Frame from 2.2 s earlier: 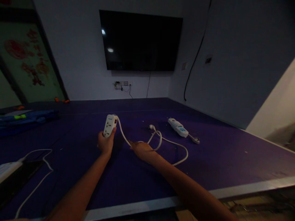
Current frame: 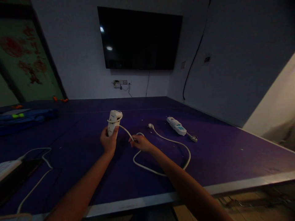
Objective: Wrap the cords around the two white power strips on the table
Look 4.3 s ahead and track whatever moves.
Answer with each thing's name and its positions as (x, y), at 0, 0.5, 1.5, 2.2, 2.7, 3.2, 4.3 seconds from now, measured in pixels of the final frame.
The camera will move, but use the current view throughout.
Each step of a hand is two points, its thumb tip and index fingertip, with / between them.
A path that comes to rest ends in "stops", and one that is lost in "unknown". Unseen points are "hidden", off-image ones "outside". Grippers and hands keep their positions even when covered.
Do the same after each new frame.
white power strip with long white cord: (113, 123) (108, 123) (130, 134) (127, 132) (120, 131) (138, 151) (111, 123)
left hand: (116, 127)/(113, 127) (114, 127)/(104, 126) (131, 141)/(126, 129) (130, 140)/(120, 130) (122, 138)/(115, 129) (136, 161)/(137, 145) (113, 125)/(110, 128)
right hand: (130, 143)/(128, 143) (131, 142)/(130, 141) (141, 132)/(145, 132) (138, 134)/(141, 126) (147, 132)/(138, 127) (153, 130)/(146, 122) (133, 142)/(127, 138)

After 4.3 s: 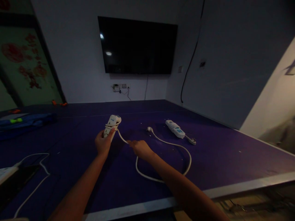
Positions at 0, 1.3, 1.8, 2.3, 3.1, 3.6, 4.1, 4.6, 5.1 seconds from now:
white power strip with long white cord: (111, 126) (127, 136) (117, 130) (115, 133) (144, 159) (145, 156) (131, 134) (122, 130) (128, 135)
left hand: (113, 129)/(110, 132) (131, 146)/(121, 132) (120, 136)/(109, 133) unknown
right hand: (133, 146)/(127, 142) (138, 141)/(133, 138) (129, 159)/(126, 139) (140, 133)/(141, 136) (151, 127)/(150, 131) (145, 131)/(146, 135) (139, 138)/(138, 140) (132, 146)/(133, 148) (135, 151)/(136, 150)

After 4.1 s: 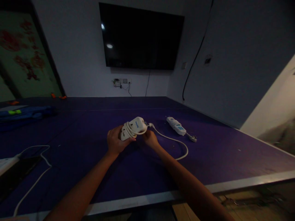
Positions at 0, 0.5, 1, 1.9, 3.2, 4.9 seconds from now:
white power strip with long white cord: (132, 129) (123, 125) (129, 131) (131, 133) (127, 132) (138, 139)
left hand: (135, 139)/(124, 127) (126, 130)/(117, 128) (132, 137)/(121, 128) (133, 140)/(125, 127) (129, 139)/(120, 129) (141, 150)/(133, 130)
right hand: (140, 133)/(139, 135) (133, 141)/(134, 143) (136, 146)/(136, 145) (136, 144)/(137, 143) (142, 132)/(141, 130) unknown

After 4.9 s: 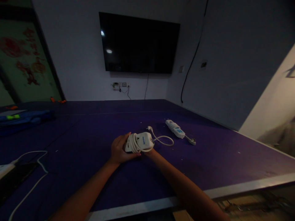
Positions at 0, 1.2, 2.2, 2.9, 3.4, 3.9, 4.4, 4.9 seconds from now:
white power strip with long white cord: (136, 142) (120, 130) (135, 147) (141, 160) (143, 162) (144, 159) (136, 142) (122, 129)
left hand: (139, 154)/(131, 133) (124, 135)/(113, 131) (136, 157)/(132, 138) (139, 174)/(143, 143) (141, 175)/(145, 144) (141, 172)/(142, 141) (139, 154)/(131, 133) (126, 134)/(115, 130)

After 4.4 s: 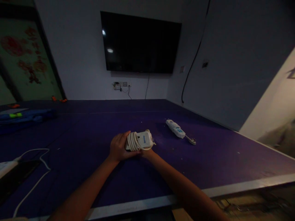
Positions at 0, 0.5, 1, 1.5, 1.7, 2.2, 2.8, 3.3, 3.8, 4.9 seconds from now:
white power strip with long white cord: (136, 141) (122, 128) (127, 133) (134, 144) (136, 148) (138, 153) (141, 156) (142, 152) (132, 135) (129, 131)
left hand: (140, 153)/(131, 132) (126, 133)/(116, 129) (128, 137)/(120, 130) (138, 157)/(132, 134) (139, 163)/(136, 138) (137, 165)/(138, 144) (140, 172)/(140, 136) (143, 168)/(137, 132) (136, 147)/(122, 125) (120, 133)/(123, 127)
right hand: (132, 141)/(133, 142) (132, 146)/(128, 144) (131, 146)/(132, 146) (134, 148)/(140, 143) (135, 153)/(141, 144) (142, 147)/(147, 147) (140, 141)/(139, 141) (138, 139)/(138, 140) unknown

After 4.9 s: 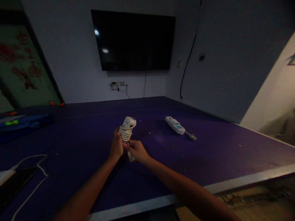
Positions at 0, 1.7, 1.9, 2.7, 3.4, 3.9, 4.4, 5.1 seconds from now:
white power strip with long white cord: (126, 131) (139, 127) (140, 128) (161, 126) stops
left hand: (117, 134)/(120, 127) (140, 145)/(131, 130) (143, 148)/(133, 130) (142, 150)/(138, 134) (142, 150)/(139, 134) (142, 151)/(139, 135) (142, 151)/(140, 135) (137, 148)/(130, 131)

